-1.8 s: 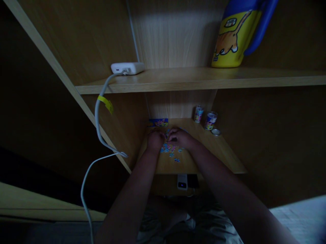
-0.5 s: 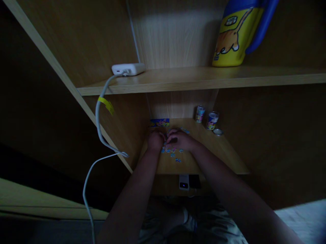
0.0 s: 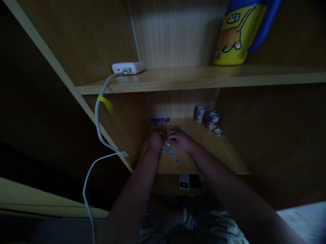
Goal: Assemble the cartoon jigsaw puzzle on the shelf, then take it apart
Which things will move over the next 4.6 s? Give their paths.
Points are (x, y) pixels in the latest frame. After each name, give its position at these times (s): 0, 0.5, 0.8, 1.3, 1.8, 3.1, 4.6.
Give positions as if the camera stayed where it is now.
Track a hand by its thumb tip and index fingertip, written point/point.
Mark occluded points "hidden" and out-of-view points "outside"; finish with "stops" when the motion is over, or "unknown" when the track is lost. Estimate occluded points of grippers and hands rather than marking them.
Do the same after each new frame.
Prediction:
loose colorful jigsaw pieces: (172, 146) (172, 146) (172, 146) (172, 146) (172, 146) (178, 145) (175, 142)
left hand: (162, 137)/(166, 139) (159, 135)/(165, 135) (159, 132)/(162, 130) (160, 131)/(163, 130) (164, 139)/(168, 139) (164, 142)/(170, 144) (178, 149)/(182, 149)
right hand: (164, 142)/(167, 144) (196, 127)/(197, 129) (195, 129)/(195, 130) (189, 129)/(187, 129) (184, 141)/(183, 140) (183, 141)/(186, 140) (191, 136)/(190, 135)

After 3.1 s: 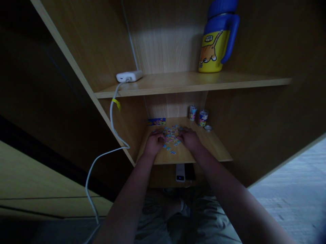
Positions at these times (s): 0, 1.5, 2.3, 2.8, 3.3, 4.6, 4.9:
loose colorful jigsaw pieces: (171, 136) (169, 135) (169, 134) (169, 133) (169, 132) (166, 132) (166, 131)
left hand: (161, 138)/(166, 139) (173, 144)/(176, 143) (171, 142)/(175, 142) (169, 138)/(169, 133) (173, 140)/(175, 139) stops
right hand: (178, 137)/(180, 137) (184, 132)/(184, 132) (175, 139)/(173, 138) (180, 138)/(173, 134) (179, 138)/(176, 134) (182, 137)/(178, 133) (181, 133)/(178, 133)

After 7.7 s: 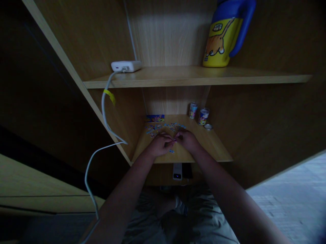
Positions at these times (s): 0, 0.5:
left hand: (174, 144)/(175, 147) (155, 128)/(157, 131)

